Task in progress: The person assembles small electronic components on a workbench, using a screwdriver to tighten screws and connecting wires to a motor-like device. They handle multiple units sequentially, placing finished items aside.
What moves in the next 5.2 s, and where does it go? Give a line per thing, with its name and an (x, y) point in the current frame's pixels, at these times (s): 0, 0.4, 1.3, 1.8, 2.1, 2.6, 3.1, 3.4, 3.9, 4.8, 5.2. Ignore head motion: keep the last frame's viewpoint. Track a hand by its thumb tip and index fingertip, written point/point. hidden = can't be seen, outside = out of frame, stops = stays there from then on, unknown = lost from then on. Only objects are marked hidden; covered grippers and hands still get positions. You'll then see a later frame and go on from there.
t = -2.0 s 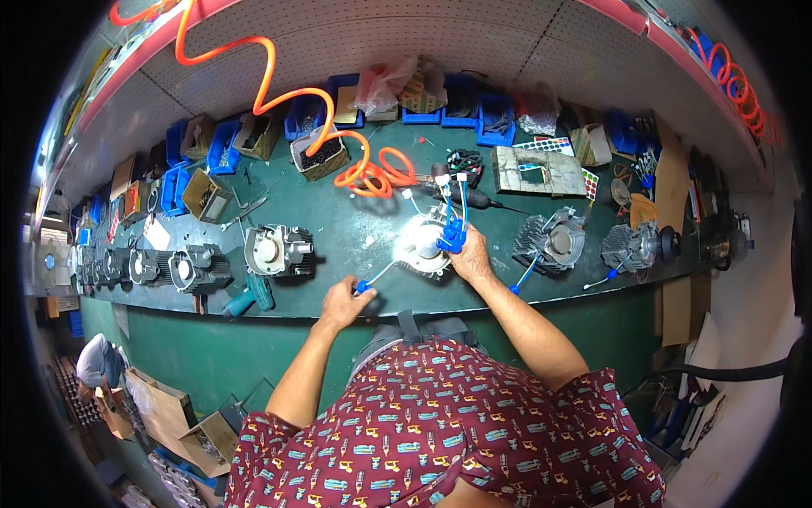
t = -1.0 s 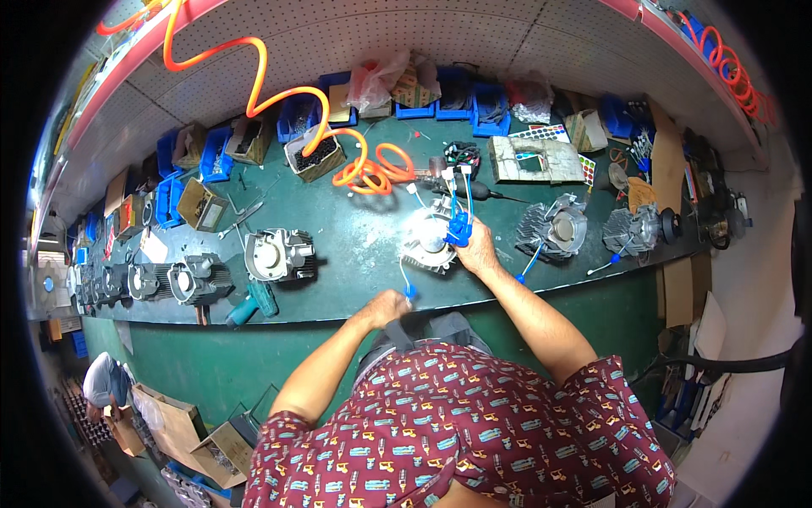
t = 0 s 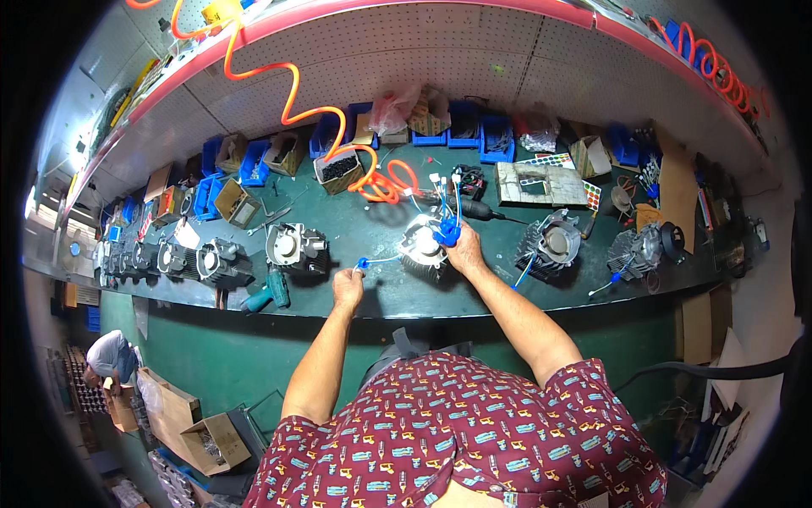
bunch of wired sensors with blue caps: (448, 231) (479, 225) (336, 280) (306, 272) (301, 265) (339, 245) (327, 226) (327, 223) (332, 223) (290, 233) (287, 234)
wired sensor with blue cap: (363, 264) (373, 277) stops
wired sensor with blue cap: hidden hidden hidden (265, 271) (253, 271) (276, 264) (277, 283) (273, 289) (267, 288) (255, 287) (256, 288)
finned metal motor housing: (294, 248) (294, 248) (294, 248) (294, 248) (294, 248) (295, 246) (297, 250) (296, 248) (294, 247) (257, 232) (257, 232)
left hand: (359, 272)/(360, 278) (346, 289)/(338, 272) (321, 279)/(325, 276) (258, 263)/(261, 266) (269, 283)/(265, 268) (276, 256)/(279, 248) (282, 274)/(287, 270) (281, 270)/(290, 269) (271, 264)/(283, 270) (265, 254)/(276, 261) (266, 256)/(275, 262)
right hand: (436, 236)/(441, 223) (456, 233)/(458, 232) (319, 299)/(325, 298) (286, 284)/(291, 284) (283, 279)/(288, 280) (321, 253)/(329, 254) (316, 237)/(323, 231) (315, 234)/(320, 222) (318, 230)/(325, 223) (267, 242)/(272, 240) (263, 241)/(268, 242)

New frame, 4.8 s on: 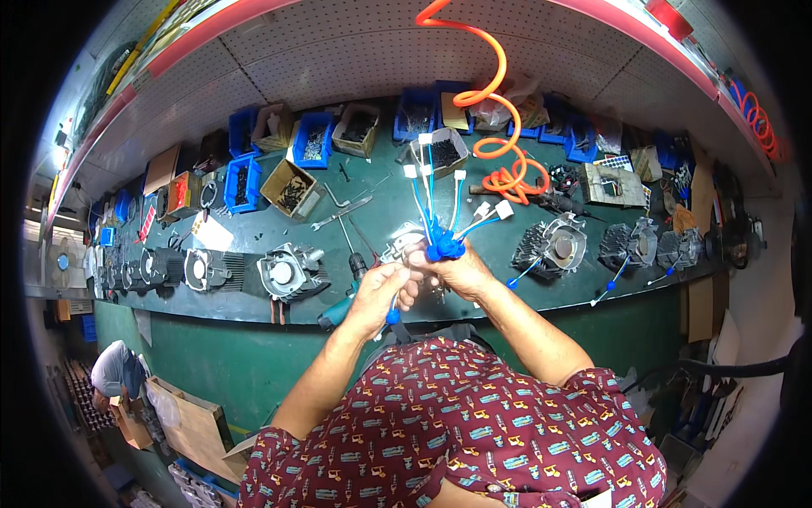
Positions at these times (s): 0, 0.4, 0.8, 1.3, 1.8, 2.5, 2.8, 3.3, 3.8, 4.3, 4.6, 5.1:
bunch of wired sensors with blue caps: (444, 245) (442, 247) (439, 242) (474, 229) (454, 237) stops
wired sensor with blue cap: (392, 315) (395, 315) (388, 287) (357, 291) (373, 278) (368, 275) (353, 289) (352, 302) (373, 303) (350, 278) (359, 291) (406, 301)
left hand: (406, 271)/(417, 278) (409, 275)/(414, 279) (405, 276)/(408, 274) (361, 289)/(362, 291) (383, 274)/(385, 275) (385, 268)/(383, 274) (387, 271)/(380, 271) (389, 274)/(382, 276) (384, 269)/(389, 278) (386, 272)/(380, 268) (367, 297)/(358, 279) (397, 314)/(398, 317)
right hand: (413, 257)/(410, 252) (408, 257)/(407, 256) (408, 250)/(409, 249) (452, 235)/(456, 228) (440, 247)/(447, 245) stops

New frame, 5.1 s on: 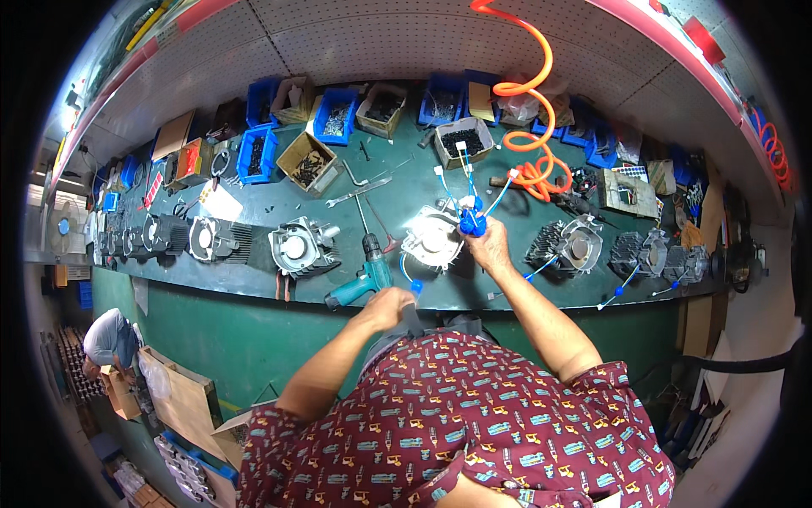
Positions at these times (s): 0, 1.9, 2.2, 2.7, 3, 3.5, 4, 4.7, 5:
bunch of wired sensors with blue caps: (472, 221) (476, 213) (461, 256) (366, 270) (310, 267) (315, 259) (328, 248) (307, 268) (312, 266)
wired sensor with blue cap: (416, 287) (397, 287) stops
wired sensor with blue cap: hidden hidden hidden (306, 259) (262, 274) (252, 269) (191, 252) (191, 235) (194, 243)
left hand: (407, 299)/(407, 302) (359, 286)/(351, 273) (402, 276)/(401, 261) (312, 261)/(307, 258) (271, 283)/(262, 264) (262, 279)/(260, 270) (174, 236)/(184, 222) (165, 217)/(175, 204) (171, 222)/(181, 209)
right hand: (461, 231)/(465, 228) (460, 223)/(466, 222) (440, 269)/(430, 269) (342, 280)/(345, 274) (288, 281)/(293, 277) (291, 267)/(295, 267) (299, 260)/(308, 259) (280, 274)/(291, 270) (285, 270)/(293, 271)

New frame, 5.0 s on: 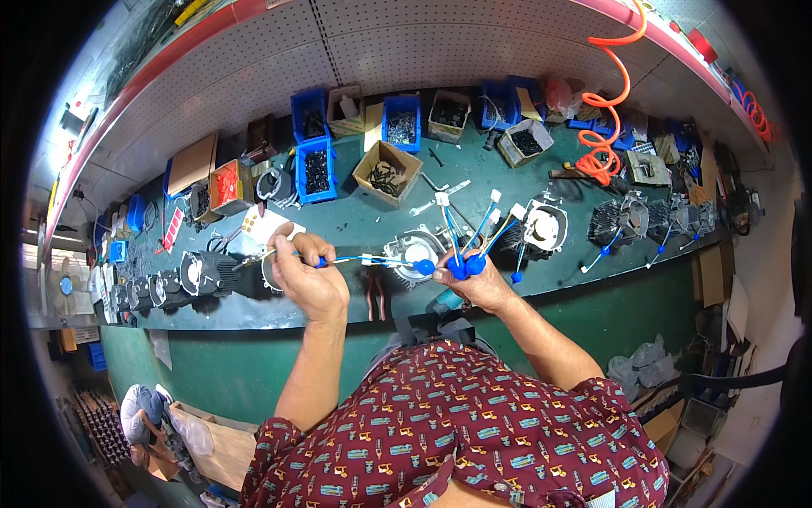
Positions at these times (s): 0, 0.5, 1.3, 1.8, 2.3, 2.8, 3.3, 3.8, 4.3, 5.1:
bunch of wired sensors with blue caps: (463, 265) (469, 255) (478, 253) (502, 233) (461, 237) (452, 228) stops
wired sensor with blue cap: (320, 262) (357, 258) (342, 246) (352, 278) (353, 294) (361, 306) (361, 306) (368, 290) (376, 300) (385, 302)
left hand: (281, 239)/(290, 221) (350, 261)/(357, 246) (348, 250)/(359, 236) (356, 263)/(358, 252) (365, 286)/(370, 277) (377, 287)/(382, 280) (386, 280)/(392, 284) (388, 274)/(384, 278) (389, 271)/(391, 279) (393, 274)/(392, 276)
right hand: (434, 276)/(437, 276) (443, 260)/(442, 259) (451, 266)/(453, 266) (468, 241)/(474, 241) (441, 246)/(451, 238) (438, 241)/(442, 227) stops

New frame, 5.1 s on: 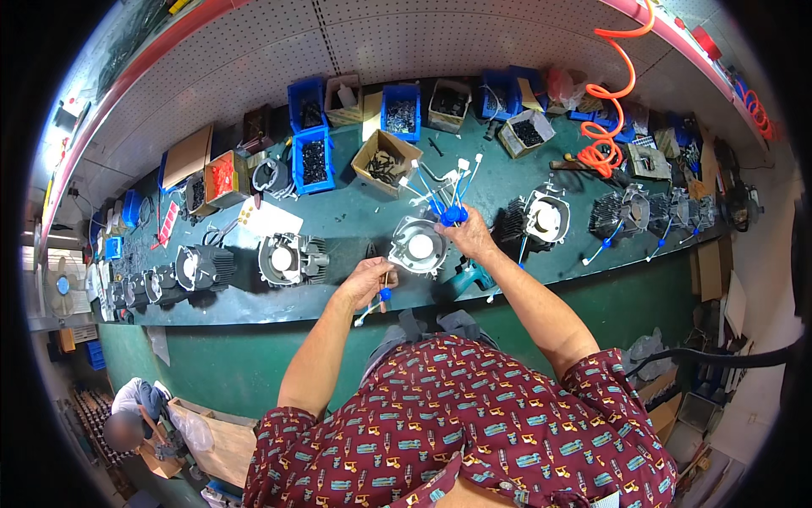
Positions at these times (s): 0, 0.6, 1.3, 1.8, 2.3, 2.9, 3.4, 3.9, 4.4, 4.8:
bunch of wired sensors with blue caps: (453, 216) (452, 216) (451, 216) (455, 215) (458, 213) (454, 201) (446, 191) (442, 200) (447, 198) (465, 179)
wired sensor with blue cap: (384, 295) (380, 296) (384, 294) (408, 282) (414, 288) (378, 267) (397, 281) (394, 286) (383, 279) (379, 283)
left hand: (393, 266)/(391, 268) (393, 266)/(392, 271) (381, 309)/(369, 289) (401, 301)/(399, 304) (408, 306)/(406, 309) (372, 285)/(372, 290) (393, 303)/(389, 302) (387, 284)/(375, 274) (398, 257)/(397, 259) (392, 264)/(381, 257)
right hand: (436, 227)/(443, 218) (436, 230)/(440, 216) (436, 231)/(439, 217) (436, 228)/(441, 218) (440, 227)/(446, 219) (440, 218)/(444, 208) (435, 208)/(436, 196) (430, 216)/(433, 206) (436, 217)/(436, 204) (448, 199)/(449, 188)

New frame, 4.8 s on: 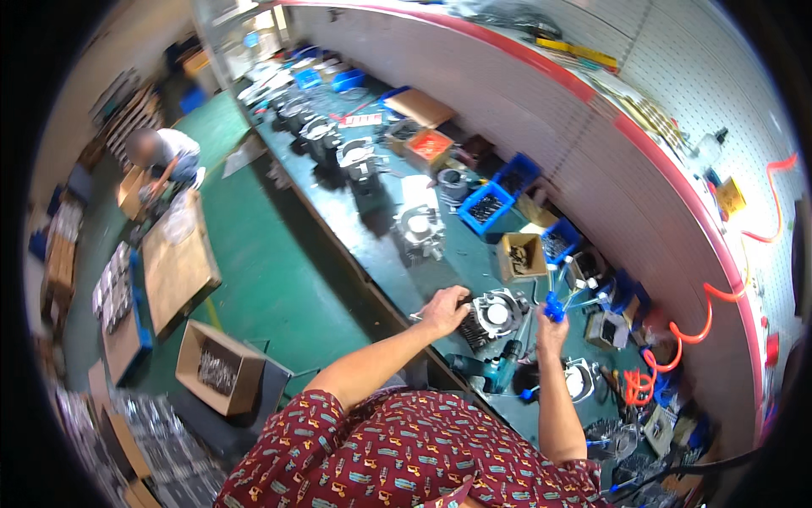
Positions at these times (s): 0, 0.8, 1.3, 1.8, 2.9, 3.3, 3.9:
bunch of wired sensors with blue caps: (553, 310) (371, 270) (340, 252) (311, 227) (201, 155) (187, 136) (183, 124)
wired sensor with blue cap: hidden (323, 251) (285, 238) (262, 229) (176, 187) (169, 161) (163, 155)
left hand: (464, 307)/(462, 297) (323, 252)/(335, 252) (283, 236)/(296, 234) (282, 228)/(290, 231) (186, 177)/(188, 182) (175, 153)/(176, 152) (165, 150)/(166, 153)
right hand: (533, 310)/(540, 306) (352, 275)/(353, 275) (322, 262)/(325, 258) (293, 240)/(295, 235) (194, 163)/(196, 164) (179, 145)/(181, 147) (177, 129)/(181, 131)

